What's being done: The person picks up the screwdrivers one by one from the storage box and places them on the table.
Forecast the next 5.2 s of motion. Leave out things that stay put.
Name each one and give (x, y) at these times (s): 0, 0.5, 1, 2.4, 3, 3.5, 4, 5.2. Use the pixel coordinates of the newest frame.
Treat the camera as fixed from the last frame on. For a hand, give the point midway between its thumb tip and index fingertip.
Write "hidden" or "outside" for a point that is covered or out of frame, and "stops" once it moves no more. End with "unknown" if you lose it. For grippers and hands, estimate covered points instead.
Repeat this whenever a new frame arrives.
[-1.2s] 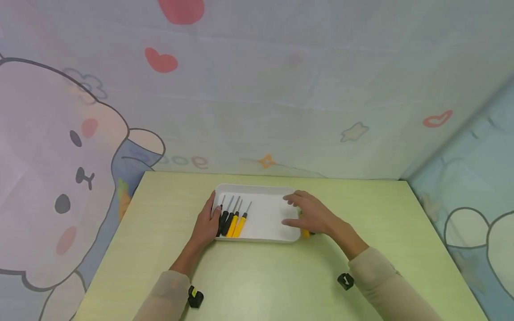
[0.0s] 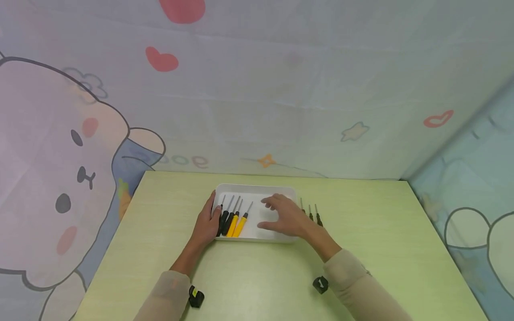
right hand: (258, 211) (253, 211) (248, 212) (238, 222) (238, 222) (241, 222) (243, 221) (243, 218)

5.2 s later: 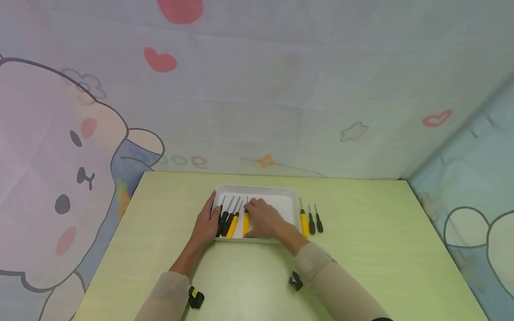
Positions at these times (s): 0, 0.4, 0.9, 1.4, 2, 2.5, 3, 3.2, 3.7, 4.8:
yellow-handled screwdriver: (247, 219) (246, 219) (245, 219) (245, 220) (247, 217) (250, 215) (253, 214) (254, 214) (259, 214) (272, 213)
right hand: (243, 219) (243, 218) (242, 218) (242, 218) (244, 216) (247, 215) (249, 215) (250, 215) (255, 215) (267, 214)

